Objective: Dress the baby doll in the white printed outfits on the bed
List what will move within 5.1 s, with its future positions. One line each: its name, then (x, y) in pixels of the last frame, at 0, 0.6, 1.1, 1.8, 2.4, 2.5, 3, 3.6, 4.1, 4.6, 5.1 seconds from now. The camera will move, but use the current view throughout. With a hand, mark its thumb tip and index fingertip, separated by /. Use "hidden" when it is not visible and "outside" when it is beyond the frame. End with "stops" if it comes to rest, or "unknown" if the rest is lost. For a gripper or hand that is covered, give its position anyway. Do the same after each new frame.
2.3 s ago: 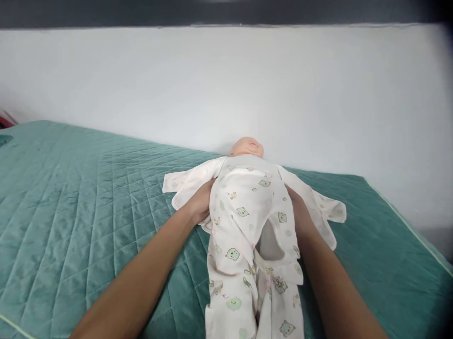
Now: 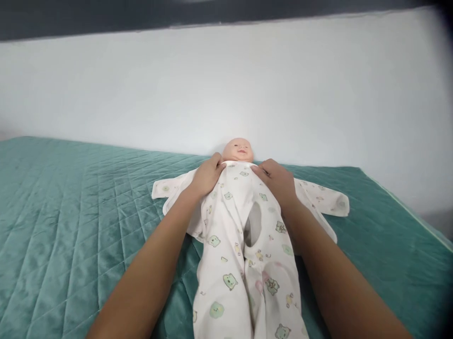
white printed baby pants: (244, 247) (246, 244) (246, 244) (240, 242) (239, 280) (241, 278) (240, 256) (242, 271) (240, 258) (238, 279) (240, 270)
right hand: (253, 167)/(259, 177) (253, 160)/(259, 169) (267, 178)/(263, 173) outside outside outside outside outside outside outside outside

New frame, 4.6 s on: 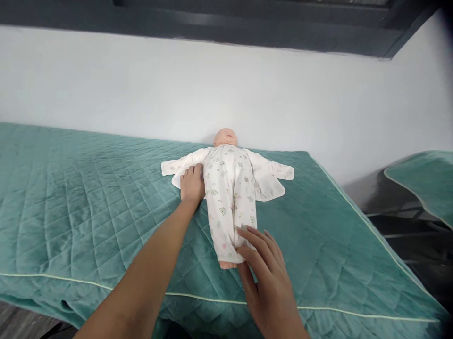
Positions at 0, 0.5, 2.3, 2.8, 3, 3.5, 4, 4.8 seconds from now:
white printed baby shirt: (263, 172) (263, 172) (263, 172) (263, 172) (263, 172) (263, 172) (263, 174) (239, 160)
left hand: (202, 174)/(202, 166) (202, 176)/(203, 176) (236, 204)/(239, 199) unknown
right hand: (243, 259)/(234, 255) (267, 244)/(260, 236) (245, 196)/(239, 187) (247, 203)/(243, 208) (246, 203)/(243, 208) (246, 207)/(243, 212) (262, 193)/(261, 188) (241, 177)/(254, 185)

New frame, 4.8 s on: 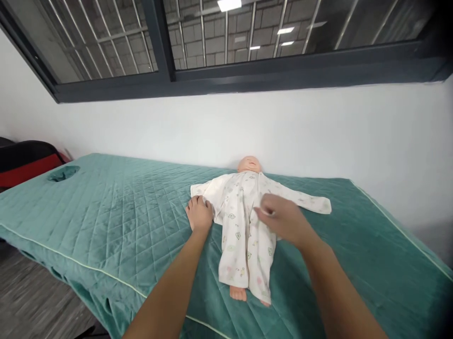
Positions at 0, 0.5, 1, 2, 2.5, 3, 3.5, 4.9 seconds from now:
white printed baby shirt: (258, 191) (256, 198) (250, 191) (248, 193) (252, 199) stops
left hand: (206, 202)/(204, 198) (206, 200)/(203, 196) (221, 181)/(220, 183) (244, 176)/(248, 177) (248, 173)/(250, 174) (246, 172)/(249, 174) (247, 173)/(249, 173) (247, 177)/(253, 174)
right hand: (260, 208)/(274, 218) (257, 178)/(261, 183) (259, 180)/(260, 182) (257, 178)/(257, 181) (258, 176)/(254, 176) (251, 172)/(248, 173) (250, 174)/(248, 175) (256, 176)/(252, 175)

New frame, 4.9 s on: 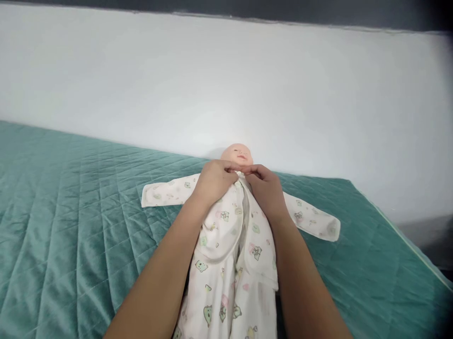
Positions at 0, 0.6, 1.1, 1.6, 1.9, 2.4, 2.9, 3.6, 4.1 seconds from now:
left hand: (235, 175)/(243, 171) (232, 173)/(242, 171) (229, 170)/(238, 173) (231, 187)/(238, 186) (238, 186)/(240, 188) (239, 190)/(240, 191) stops
right hand: (249, 175)/(242, 172) (252, 176)/(242, 176) (253, 184)/(241, 178) (246, 216)/(248, 194) (247, 211)/(247, 192) (249, 208)/(245, 194) (248, 210)/(241, 197) (248, 204)/(245, 192) (248, 206)/(243, 191)

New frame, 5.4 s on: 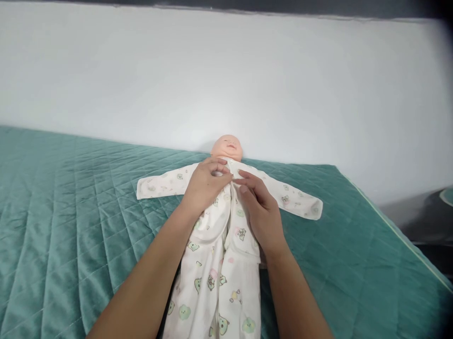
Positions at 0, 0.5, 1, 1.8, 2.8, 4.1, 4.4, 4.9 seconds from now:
left hand: (230, 176)/(232, 178) (227, 176)/(230, 171) (229, 176)/(229, 177) (233, 171)/(233, 175) (230, 177)/(234, 173) (226, 173)/(228, 178) (223, 170)/(231, 170) (215, 173)/(222, 169)
right hand: (240, 187)/(233, 182) (237, 187)/(232, 180) (239, 181)/(233, 177) (240, 180)/(236, 172) (233, 184)/(234, 180) (232, 178)/(237, 193) (238, 174)/(231, 179) (241, 192)/(233, 190)

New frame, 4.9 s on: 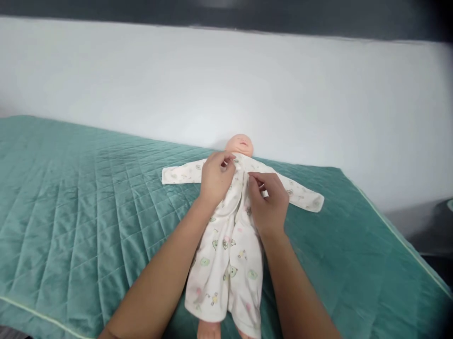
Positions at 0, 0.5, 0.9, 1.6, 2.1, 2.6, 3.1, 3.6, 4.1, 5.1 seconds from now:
left hand: (232, 164)/(238, 160) (241, 186)/(242, 185) (241, 182)/(240, 185) (240, 184)/(240, 186) (236, 187)/(241, 183) (237, 187)/(240, 188) (238, 186)/(239, 190) (240, 186)/(240, 190) (236, 191)/(240, 192) (233, 188)/(243, 187)
right hand: (254, 178)/(248, 177) (245, 187)/(250, 191) (251, 180)/(250, 185) (240, 188)/(243, 186) (237, 190)/(239, 186) (238, 191)/(240, 186) (238, 191)/(240, 186) (238, 193)/(236, 187) (241, 198)/(237, 183) (244, 187)/(243, 185)

